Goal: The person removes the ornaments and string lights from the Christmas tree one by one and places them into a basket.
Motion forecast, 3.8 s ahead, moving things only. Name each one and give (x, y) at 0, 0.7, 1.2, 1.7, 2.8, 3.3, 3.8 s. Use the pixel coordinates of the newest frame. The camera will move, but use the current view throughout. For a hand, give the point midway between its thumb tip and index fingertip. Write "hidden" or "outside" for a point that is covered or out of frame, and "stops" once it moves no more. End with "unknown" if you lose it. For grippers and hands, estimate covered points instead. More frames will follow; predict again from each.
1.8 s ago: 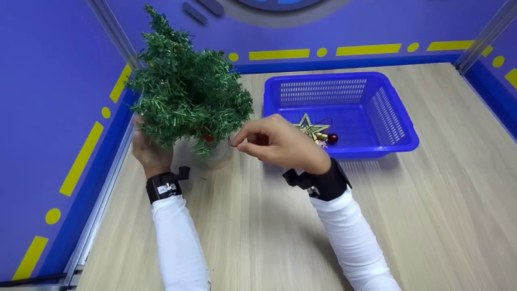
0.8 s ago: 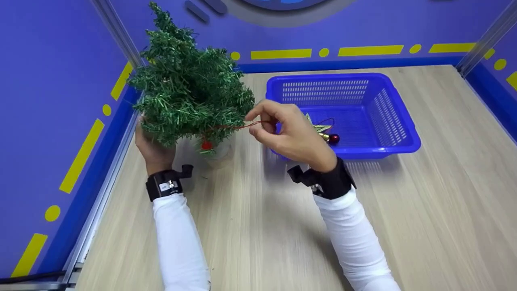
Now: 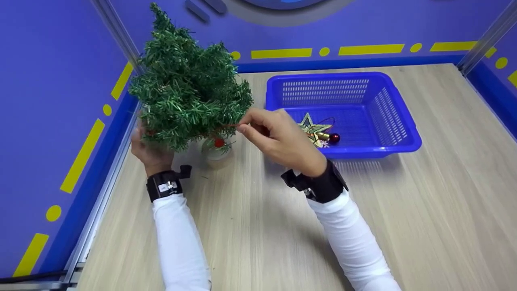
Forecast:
red string lights with red balls: (229, 129) (227, 139) (233, 131) (234, 142) (221, 155) (205, 189) (212, 165)
left hand: (146, 116) (136, 95) (146, 105) (140, 110) (163, 107) unknown
right hand: (243, 135) (243, 143) (249, 133) (248, 145) (238, 159) (212, 192) (228, 169)

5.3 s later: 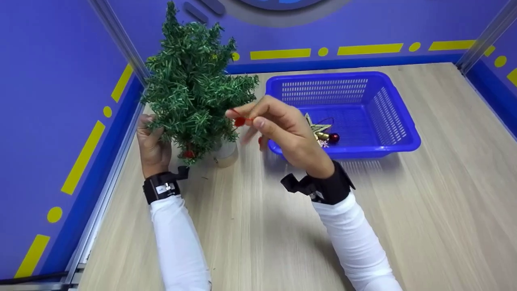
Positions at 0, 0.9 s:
red string lights with red balls: (238, 121) (232, 161)
right hand: (257, 126) (260, 165)

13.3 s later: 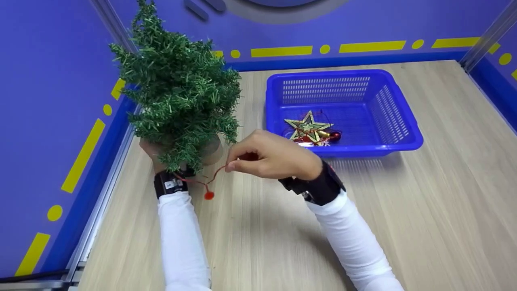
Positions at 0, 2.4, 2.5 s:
red string lights with red balls: (212, 182) (236, 159) hidden
right hand: (231, 172) (277, 148) unknown

